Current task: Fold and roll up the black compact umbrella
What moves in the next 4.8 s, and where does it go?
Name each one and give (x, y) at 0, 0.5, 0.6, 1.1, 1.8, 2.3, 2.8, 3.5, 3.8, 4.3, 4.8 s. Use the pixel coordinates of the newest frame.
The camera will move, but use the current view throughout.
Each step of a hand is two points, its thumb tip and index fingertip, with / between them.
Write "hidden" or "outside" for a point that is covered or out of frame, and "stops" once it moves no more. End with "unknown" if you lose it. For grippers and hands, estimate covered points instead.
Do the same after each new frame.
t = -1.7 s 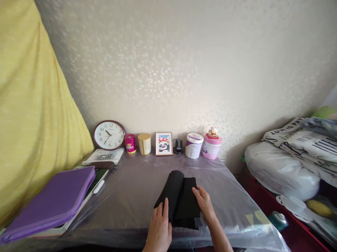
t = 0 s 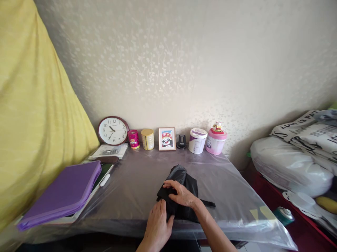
left hand: (167, 215)/(166, 201) (169, 216)/(172, 194) (169, 217)/(172, 194) (167, 219)/(172, 196) (167, 217)/(169, 193) (167, 211)/(166, 191) (166, 213)/(166, 192) (165, 215)/(168, 199) (164, 214)/(166, 199) (165, 212)/(164, 198) (167, 218)/(169, 197)
right hand: (172, 197)/(164, 183) (172, 196)/(161, 187) (174, 195)/(162, 188) (171, 176)/(168, 178) (189, 171)/(186, 167) (199, 185)/(196, 187) (191, 178)/(190, 179) (174, 171)/(175, 169) (172, 173)/(173, 170) (167, 178)/(163, 180) (166, 190)/(160, 190)

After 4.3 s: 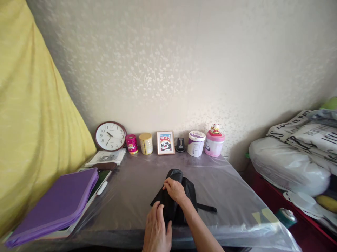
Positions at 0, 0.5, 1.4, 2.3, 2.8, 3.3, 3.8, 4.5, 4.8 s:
black compact umbrella: (175, 197) (174, 196) (174, 198) (187, 193) (174, 194) (174, 197) (175, 199) (173, 197) (173, 197)
left hand: (166, 219)/(164, 205) (167, 226)/(170, 202) (160, 229)/(166, 194) (160, 215)/(159, 183) (158, 216)/(155, 193) (161, 222)/(157, 196) (160, 224)/(158, 196) (162, 226)/(160, 204) (160, 223)/(158, 205)
right hand: (167, 183)/(163, 185) (166, 195)/(160, 196) (179, 181)/(174, 179) unknown

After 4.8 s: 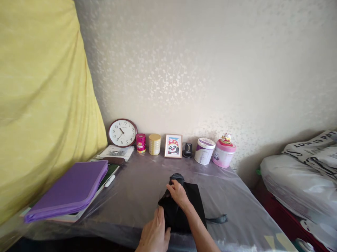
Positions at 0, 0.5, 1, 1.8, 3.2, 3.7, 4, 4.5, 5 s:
left hand: (163, 227)/(162, 208) (165, 229)/(174, 205) (163, 231)/(173, 203) (159, 231)/(170, 201) (164, 233)/(167, 210) (168, 219)/(170, 212) (174, 219)/(175, 205) (169, 222)/(173, 207) (168, 222)/(170, 200)
right hand: (169, 185)/(169, 182) (168, 191)/(163, 191) (172, 179)/(168, 180) (192, 179)/(191, 176) (169, 185)/(169, 182) (163, 187)/(162, 194) (162, 193)/(159, 197) (166, 192)/(161, 193) (171, 179)/(167, 182)

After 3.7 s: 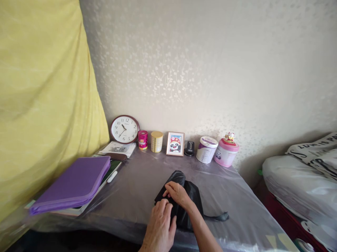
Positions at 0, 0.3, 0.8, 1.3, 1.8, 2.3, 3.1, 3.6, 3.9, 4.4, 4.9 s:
left hand: (171, 216)/(173, 209) (176, 216)/(178, 203) (171, 219)/(176, 204) (170, 219)/(172, 198) (171, 216)/(172, 197) (174, 217)/(172, 197) (164, 230)/(172, 198) (165, 232)/(171, 203) (164, 228)/(166, 205) (171, 220)/(175, 205) (168, 216)/(172, 199)
right hand: (166, 185)/(164, 191) (165, 190)/(161, 194) (169, 190)/(164, 190) (173, 177)/(169, 179) (202, 185)/(199, 187) (196, 192)/(195, 193) (190, 182)/(188, 181) (173, 178)/(175, 173) (169, 182)/(172, 173) (166, 187)/(162, 185) (172, 193)/(166, 192)

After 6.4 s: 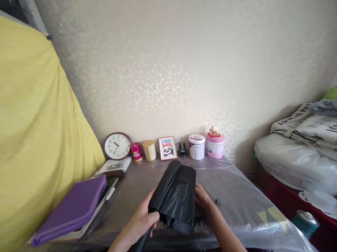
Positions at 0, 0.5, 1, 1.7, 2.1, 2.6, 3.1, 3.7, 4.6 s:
left hand: (156, 218)/(155, 189) (159, 215)/(159, 194) (166, 224)/(160, 198) (165, 225)/(162, 198) (165, 226)/(162, 199) (163, 226)/(162, 209) (166, 221)/(169, 203) (164, 223)/(167, 200) (163, 231)/(164, 199)

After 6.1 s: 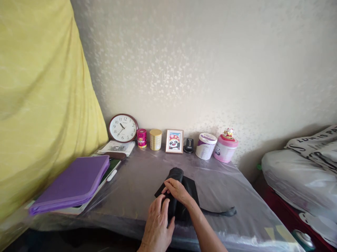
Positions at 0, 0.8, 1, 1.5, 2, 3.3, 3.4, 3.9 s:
left hand: (168, 216)/(169, 201) (170, 212)/(172, 196) (169, 215)/(171, 196) (168, 212)/(169, 192) (170, 217)/(168, 193) (164, 218)/(163, 198) (166, 215)/(167, 198) (170, 210)/(171, 195)
right hand: (165, 182)/(163, 186) (168, 186)/(164, 187) (168, 180)/(165, 183) (195, 174)/(193, 172) (194, 185)/(193, 187) (166, 182)/(164, 181) (166, 183)/(163, 183) (164, 186)/(160, 187)

